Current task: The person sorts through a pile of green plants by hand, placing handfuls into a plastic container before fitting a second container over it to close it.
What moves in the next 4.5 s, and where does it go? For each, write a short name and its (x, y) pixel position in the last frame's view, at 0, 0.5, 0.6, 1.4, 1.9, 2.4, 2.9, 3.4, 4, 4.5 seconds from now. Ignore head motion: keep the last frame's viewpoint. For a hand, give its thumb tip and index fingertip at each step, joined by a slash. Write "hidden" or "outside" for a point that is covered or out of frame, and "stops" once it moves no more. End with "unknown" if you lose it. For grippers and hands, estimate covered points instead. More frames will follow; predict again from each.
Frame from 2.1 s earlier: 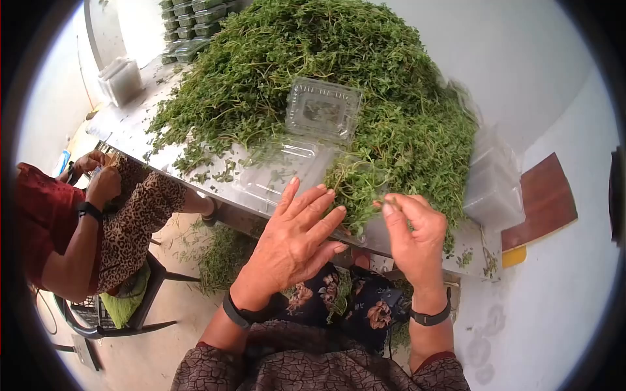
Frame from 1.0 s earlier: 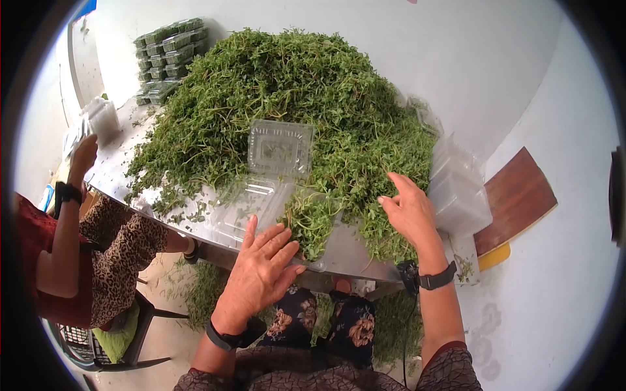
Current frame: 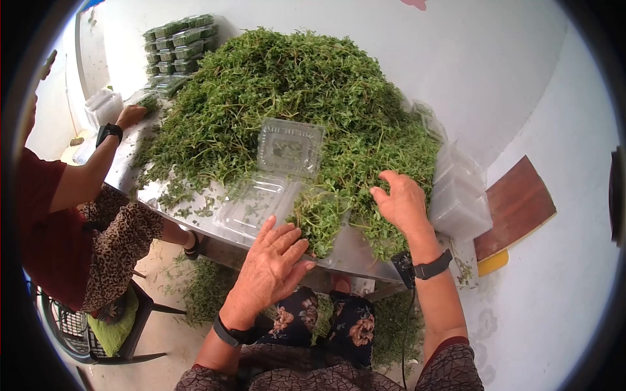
green plant sprig: (377, 191) (369, 189) (372, 190) (384, 178) (328, 208) (323, 212) (323, 212) hidden hidden hidden
green plant sprig: hidden hidden hidden hidden hidden (369, 217) (389, 193) (324, 211) stops
left hand: (307, 264)/(305, 244) (308, 265)/(306, 243) (307, 264)/(305, 243) (310, 264)/(310, 242) (305, 260)/(309, 242) (307, 258)/(311, 242) (302, 259)/(307, 245) (295, 260)/(301, 244) (308, 264)/(316, 238) (307, 263)/(313, 240)
right hand: (373, 190)/(383, 177) (385, 187)/(383, 185) (391, 187)/(388, 183) (409, 180)/(401, 176) (361, 204)/(367, 187) (367, 220)/(374, 201) (401, 188)/(406, 198) (360, 200)/(355, 194) (393, 246)/(397, 230) (390, 222)/(394, 213)

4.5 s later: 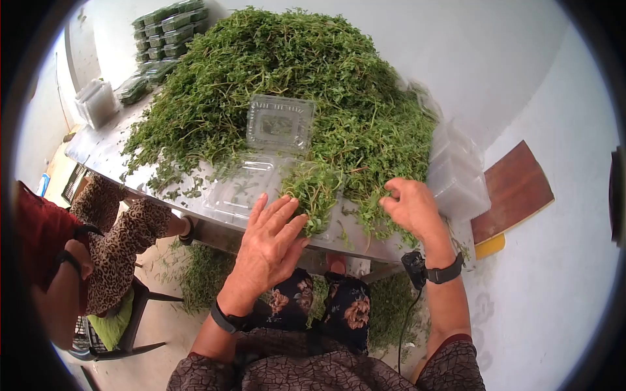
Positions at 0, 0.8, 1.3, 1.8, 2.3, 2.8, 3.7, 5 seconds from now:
clear plastic clamshell container: (279, 189) (279, 189) (279, 189) (279, 194) (275, 201) (275, 201) (279, 200) (279, 205)
green plant sprig: (375, 203) (373, 173) (308, 191) (308, 191) hidden hidden hidden hidden
left hand: (298, 242)/(304, 218) (284, 240)/(287, 220) (266, 237)/(269, 213) (263, 236)/(272, 215) (309, 268)/(323, 237) (324, 258)/(321, 229) (338, 200)/(331, 178) (331, 208)/(324, 181)
right hand: (385, 199)/(389, 190) (391, 168)/(385, 162) (351, 206)/(353, 190) (334, 242)/(336, 223) (343, 240)/(342, 221) stops

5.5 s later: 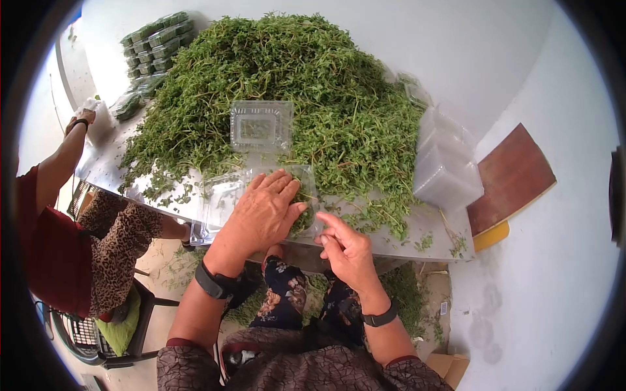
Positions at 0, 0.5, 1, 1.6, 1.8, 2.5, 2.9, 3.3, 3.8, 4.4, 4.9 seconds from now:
small bunch of green sprigs: hidden hidden (343, 184) (342, 180) (359, 166) (347, 162) (260, 194) (260, 194) (260, 194) (274, 184) (277, 186)
left hand: (301, 207)/(296, 182) (304, 271)/(301, 248) (303, 292)/(300, 289) (303, 291)/(304, 289) (304, 290)/(304, 288) (303, 290)/(305, 287) (302, 290)/(301, 289) (303, 290)/(302, 288) (302, 294)/(301, 291) (283, 229)/(278, 195) (292, 227)/(283, 196)
right hand: (326, 238)/(319, 213) (341, 233)/(339, 207) (338, 193)/(337, 166) (350, 176)/(346, 169) (370, 166)/(366, 163) (364, 167)/(358, 161) (309, 194)/(305, 171) (302, 220)/(290, 187) (281, 241)/(276, 214) (302, 180)/(289, 158) (301, 181)/(300, 180)

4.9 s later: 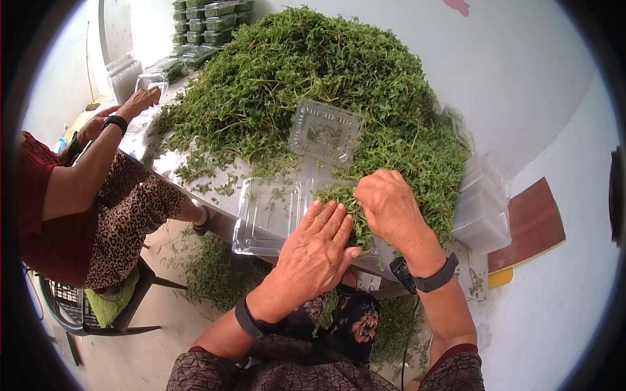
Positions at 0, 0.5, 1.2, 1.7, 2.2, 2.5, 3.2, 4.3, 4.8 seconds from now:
leafy green branching sprig: hidden hidden hidden hidden hidden hidden (407, 222) (420, 197) (386, 201)
left hand: (353, 249)/(348, 215) (356, 248)/(349, 217) (358, 248)/(349, 220) (357, 248)/(351, 218) (364, 243)/(359, 214) (365, 243)/(357, 217) (363, 244)/(358, 219) (367, 244)/(356, 217) (360, 242)/(357, 212)
right hand: (365, 202)/(365, 202) (363, 212)/(366, 210) (383, 187)/(382, 193) (386, 270)/(384, 262) (424, 204)/(427, 185) (426, 197)/(430, 196) (405, 230)/(417, 211) (445, 211)/(442, 200) (410, 215)/(406, 203)

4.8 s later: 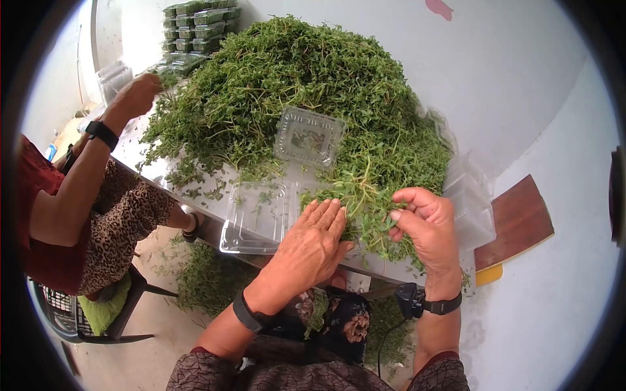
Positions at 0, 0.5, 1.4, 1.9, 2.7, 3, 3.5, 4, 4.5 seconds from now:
leafy green branching sprig: (367, 200) (355, 176) (330, 208) (328, 204) (327, 207) (324, 204) (316, 200) (316, 206) (338, 210)
left hand: (345, 241)/(341, 213) (312, 222)/(311, 183) (310, 234)/(320, 209) (320, 256)/(335, 231) (313, 257)/(324, 226) (315, 262)/(329, 230) (316, 267)/(327, 239) (310, 269)/(320, 244) (318, 253)/(335, 221)
right hand: (391, 213)/(386, 202) (378, 211)/(377, 198) (342, 245)/(350, 223) (353, 232)/(349, 210) (347, 226)/(349, 208) (346, 225)/(343, 200) (320, 215)/(317, 200) (317, 209)/(316, 199) (378, 243)/(370, 224)

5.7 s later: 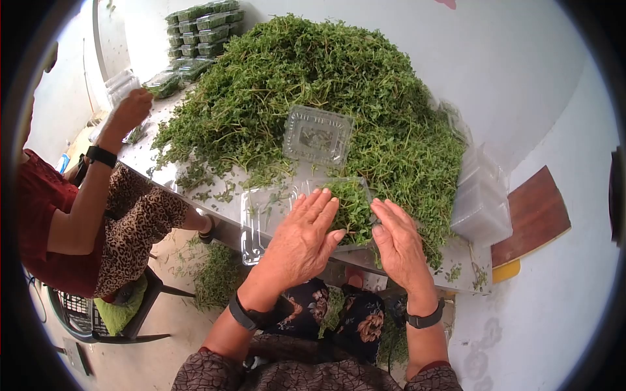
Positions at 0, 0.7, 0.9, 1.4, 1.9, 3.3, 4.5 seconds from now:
clear plastic clamshell container: (311, 217) (308, 219) (308, 219) (308, 219) (302, 232) (328, 221) (341, 222)
left hand: (337, 231)/(334, 199) (342, 232)/(337, 205) (316, 230)/(320, 193) (232, 246)/(247, 223) (235, 262)/(245, 253) (313, 226)/(311, 185) (329, 197)/(319, 171)
right hand: (375, 227)/(376, 205) (354, 225)/(360, 222) (372, 225)/(369, 211) (382, 259)/(383, 236) (369, 269)/(371, 245) (373, 214)/(369, 206) (375, 251)/(379, 232)

